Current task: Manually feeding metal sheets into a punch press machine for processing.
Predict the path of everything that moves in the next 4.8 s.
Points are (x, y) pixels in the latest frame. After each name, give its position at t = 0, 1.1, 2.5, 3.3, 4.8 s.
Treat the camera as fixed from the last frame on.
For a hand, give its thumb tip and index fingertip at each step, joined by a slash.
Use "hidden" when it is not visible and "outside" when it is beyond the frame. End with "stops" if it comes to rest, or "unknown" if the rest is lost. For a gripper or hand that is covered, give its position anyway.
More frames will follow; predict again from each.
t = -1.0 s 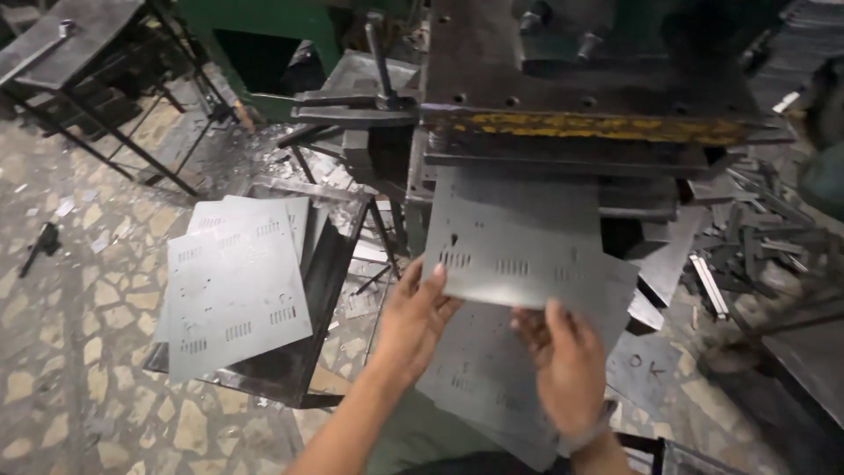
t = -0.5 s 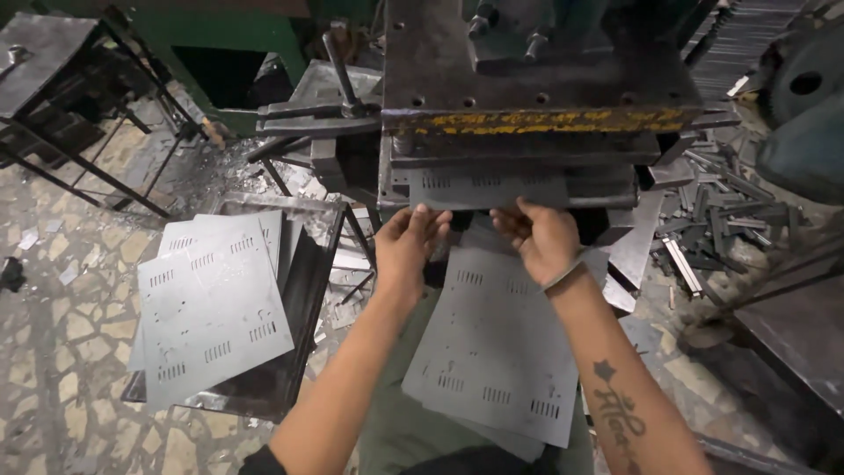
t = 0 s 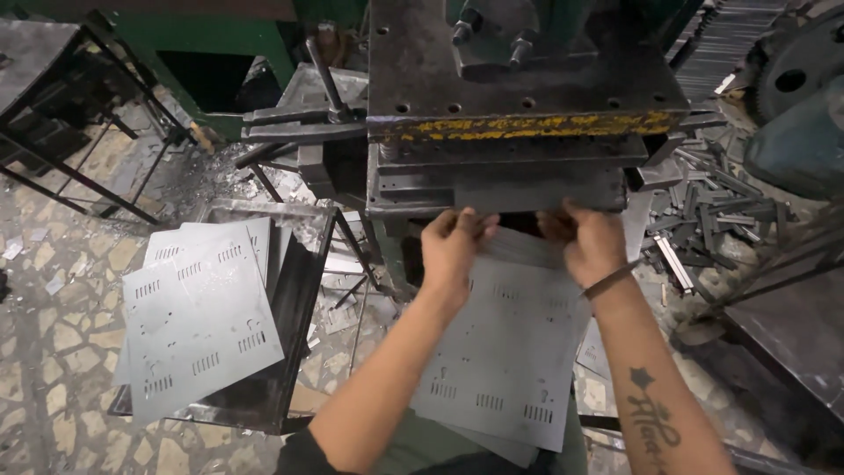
grey slotted metal sheet: (534, 189) (479, 188) (486, 341) stops
grey slotted metal sheet: (200, 323) (200, 323) (200, 323) (151, 361) (513, 209)
left hand: (466, 207)/(478, 213) (413, 210)/(422, 212) (386, 364)/(378, 365) (70, 435)/(73, 432) (442, 231)/(443, 227)
right hand: (565, 197)/(562, 197) (514, 197)/(522, 203) (514, 441)/(491, 445) (501, 401)/(482, 404) (545, 233)/(541, 240)

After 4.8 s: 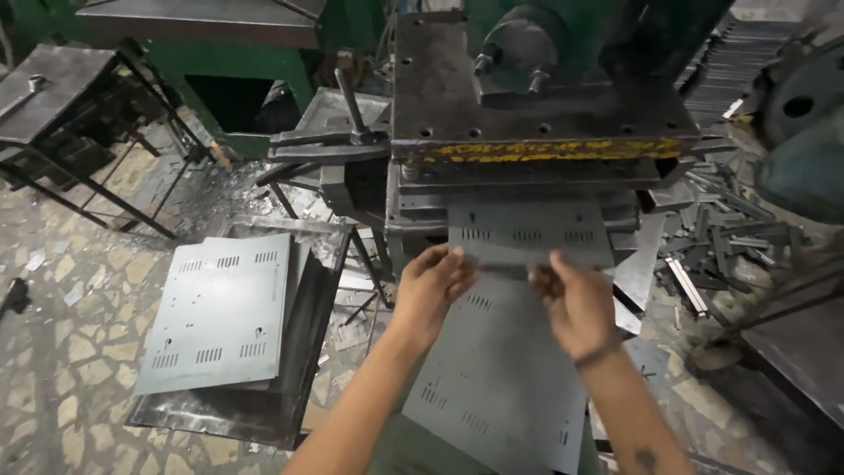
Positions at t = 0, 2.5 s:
grey slotted metal sheet: (527, 230) (505, 370)
left hand: (457, 249)/(458, 246) (315, 292)/(314, 278)

